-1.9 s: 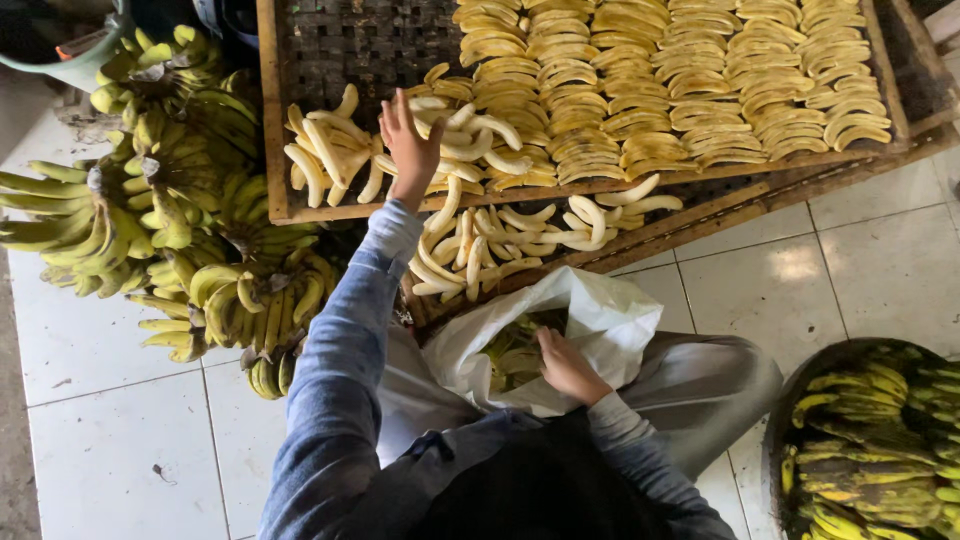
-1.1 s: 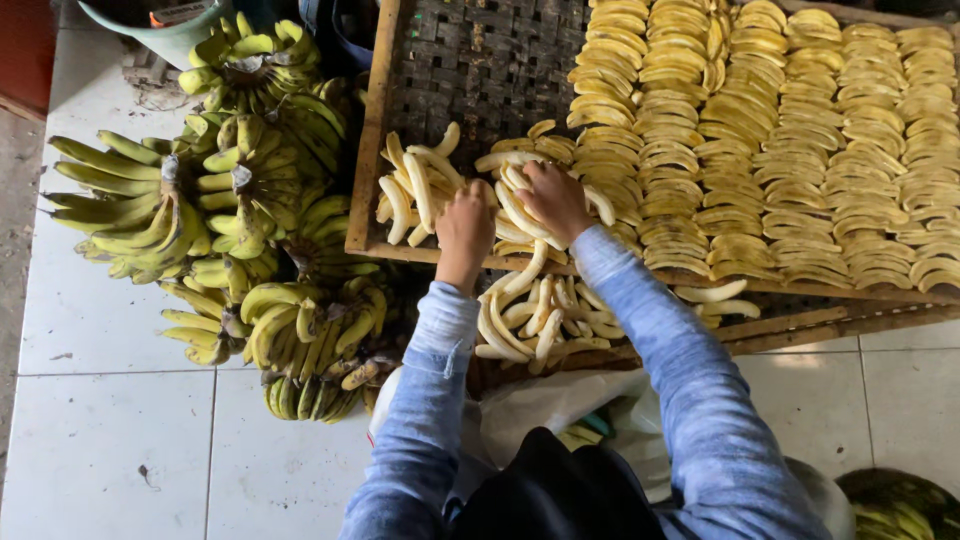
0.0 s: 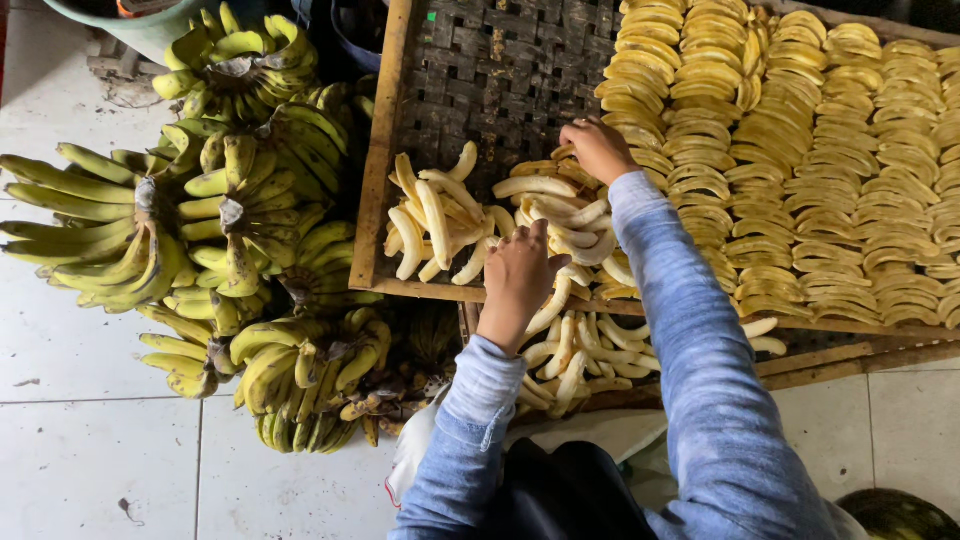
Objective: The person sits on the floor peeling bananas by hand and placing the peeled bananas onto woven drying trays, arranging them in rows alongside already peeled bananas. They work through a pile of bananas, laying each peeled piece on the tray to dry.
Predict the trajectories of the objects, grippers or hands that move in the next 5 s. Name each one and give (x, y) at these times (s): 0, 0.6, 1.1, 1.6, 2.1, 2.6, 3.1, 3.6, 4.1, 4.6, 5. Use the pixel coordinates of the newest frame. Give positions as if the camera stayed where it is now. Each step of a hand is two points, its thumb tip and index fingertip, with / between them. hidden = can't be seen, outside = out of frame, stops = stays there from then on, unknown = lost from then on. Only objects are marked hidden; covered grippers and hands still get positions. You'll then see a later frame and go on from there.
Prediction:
short banana slice: (564, 152) (593, 135) (607, 139) (594, 140) (598, 121) (606, 109) (597, 103) (603, 104) (603, 104) hidden hidden
flat banana slice: hidden hidden hidden hidden hidden hidden hidden hidden (525, 222) (524, 131) (529, 138)
left hand: (567, 259)/(538, 223) (575, 265)/(546, 227) (565, 271)/(538, 233) (573, 274)/(545, 238) (574, 277)/(546, 239) (573, 278)/(546, 232) (565, 276)/(540, 223) (522, 263)/(508, 221) (505, 244)/(496, 207) (526, 255)/(505, 218) (532, 257)/(510, 218)
right hand: (559, 145)/(553, 136) (582, 129)/(587, 119) (591, 165)/(590, 148) (613, 140)/(586, 118) (613, 125)/(590, 97) (622, 108)/(604, 77) (607, 108)/(593, 74) (543, 210)/(539, 199) (523, 245)/(536, 226) (495, 126)/(490, 127) (506, 131)/(503, 126)

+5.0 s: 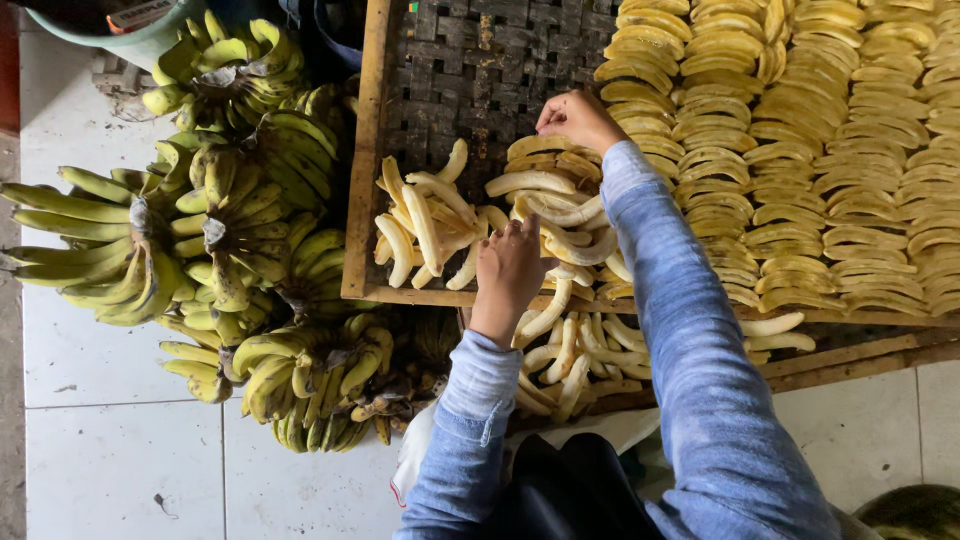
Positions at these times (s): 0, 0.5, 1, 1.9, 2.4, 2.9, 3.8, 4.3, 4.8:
flat banana slice: hidden hidden hidden hidden hidden (566, 187) (558, 103) stops
left hand: (556, 261)/(532, 221) (504, 223)/(496, 194) (504, 193)/(485, 168) (521, 189)/(504, 175) (531, 190)/(515, 175) (538, 194)/(523, 178) (537, 187)/(522, 173) (530, 181)/(519, 166) (512, 176)/(510, 165)
right hand: (525, 129)/(522, 123) (545, 180)/(538, 167) (497, 174)/(497, 171) (582, 102)/(573, 86) (585, 223)/(569, 206) (575, 194)/(591, 186) (572, 82)/(566, 71) (539, 200)/(549, 186) (531, 206)/(535, 189)

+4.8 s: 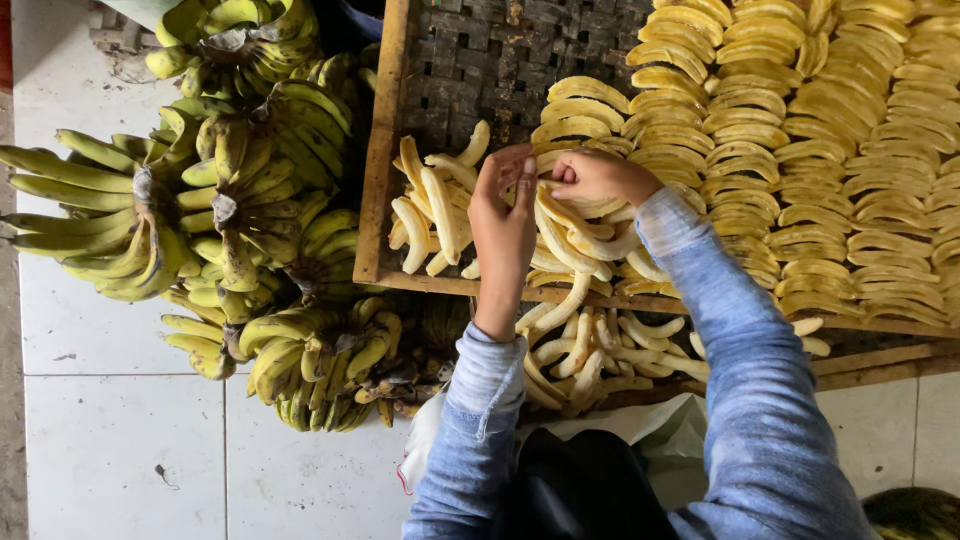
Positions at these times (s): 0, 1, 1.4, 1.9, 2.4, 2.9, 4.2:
flat banana slice: (552, 192) (581, 152) (585, 60) stops
flat banana slice: hidden hidden hidden hidden (568, 232) (568, 218) (575, 43)
right hand: (546, 195)/(550, 177) (597, 151)/(592, 150) (574, 48)/(566, 39) (582, 151)/(579, 145) (575, 251)/(573, 225) (584, 261)/(580, 239) (565, 51)/(558, 51)

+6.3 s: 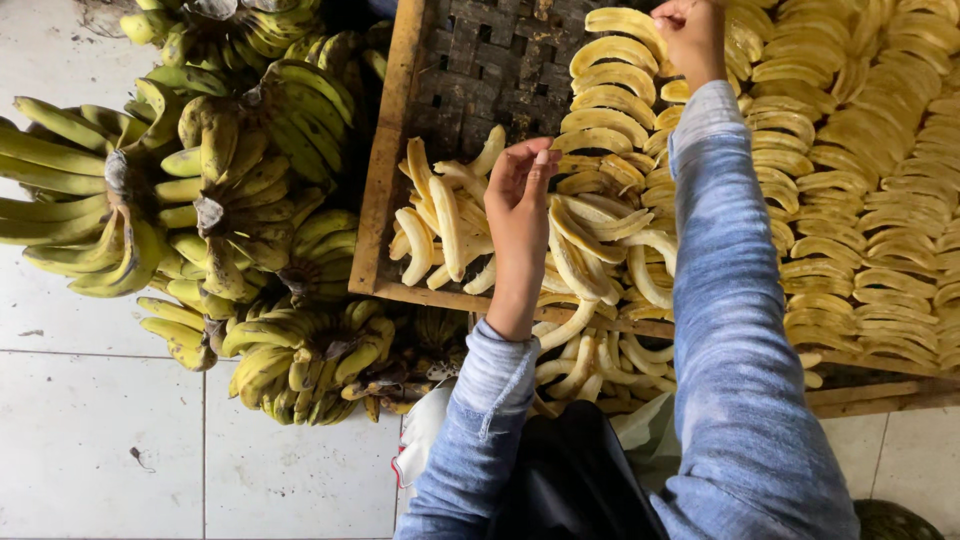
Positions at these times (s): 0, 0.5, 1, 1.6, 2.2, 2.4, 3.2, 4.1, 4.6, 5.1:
flat banana slice: hidden hidden (570, 218) (585, 145) outside outside stops
flat banana slice: hidden hidden hidden hidden hidden hidden (551, 199) (595, 185) hidden hidden

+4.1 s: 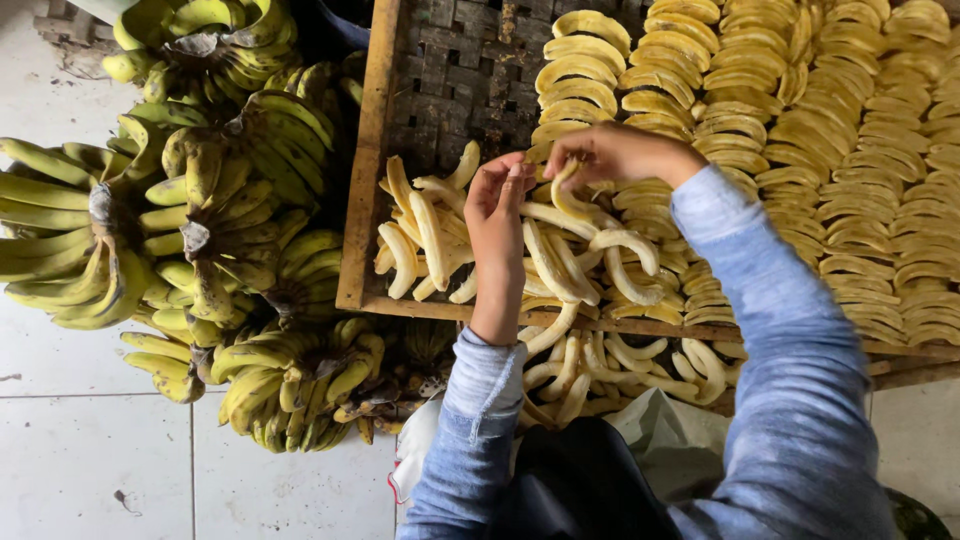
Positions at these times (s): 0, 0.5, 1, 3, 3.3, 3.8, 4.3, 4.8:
white plastic bag: (667, 435) (667, 435) (667, 435) (667, 435) (667, 435) (667, 435) (667, 435) (605, 460)
flat banana slice: (567, 192) hidden hidden (581, 7) hidden hidden hidden hidden
left hand: (516, 169)/(522, 159) (516, 166)/(522, 157) (514, 166)/(520, 157) (523, 202)/(523, 192) (507, 209)/(502, 195) (442, 179)/(444, 163) (329, 217)/(340, 208) (293, 236)/(306, 239)

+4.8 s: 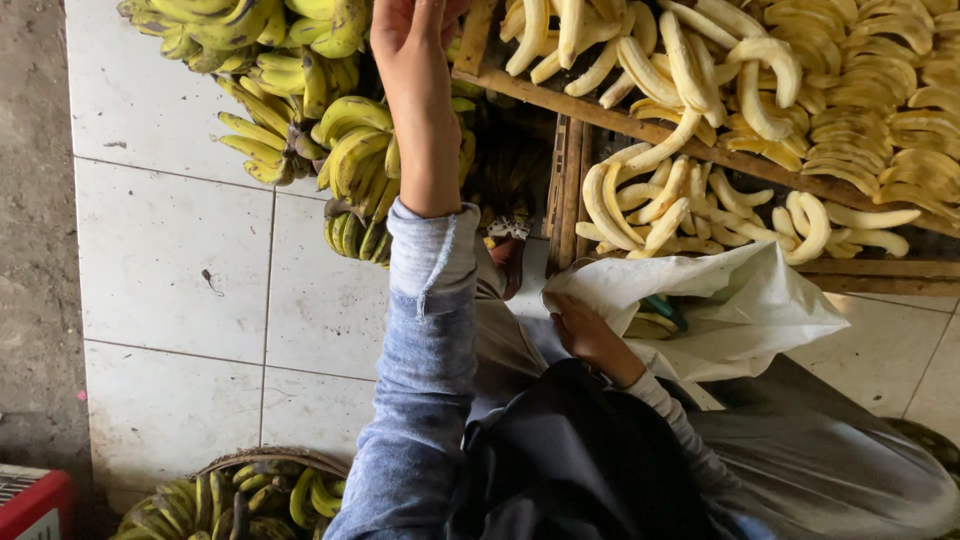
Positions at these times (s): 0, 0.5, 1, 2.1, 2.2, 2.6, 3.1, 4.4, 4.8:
white plastic bag: (675, 315) (698, 316) stops
small bunch of unpeeled bananas: hidden hidden hidden (509, 179) (510, 178) (498, 181) (410, 165) (348, 89) (348, 89)
curved peeled banana: (771, 54) (771, 54) (771, 54) (771, 54) (771, 54) (771, 54) (771, 54) (744, 60) (756, 76)
left hand: outside outside (586, 13)/(591, 14) (501, 190)/(513, 190) (505, 186)/(517, 190) (493, 182)/(494, 181) (358, 156)/(365, 142) (778, 87)/(767, 66) (763, 17)/(763, 6)
right hand: (552, 315)/(544, 291) (672, 350)/(664, 334) (715, 318)/(711, 300) (675, 289)/(668, 279) (675, 289)/(668, 278) (683, 288)/(677, 278) (835, 378)/(834, 364) (725, 76)/(736, 43) (745, 97)/(754, 76)

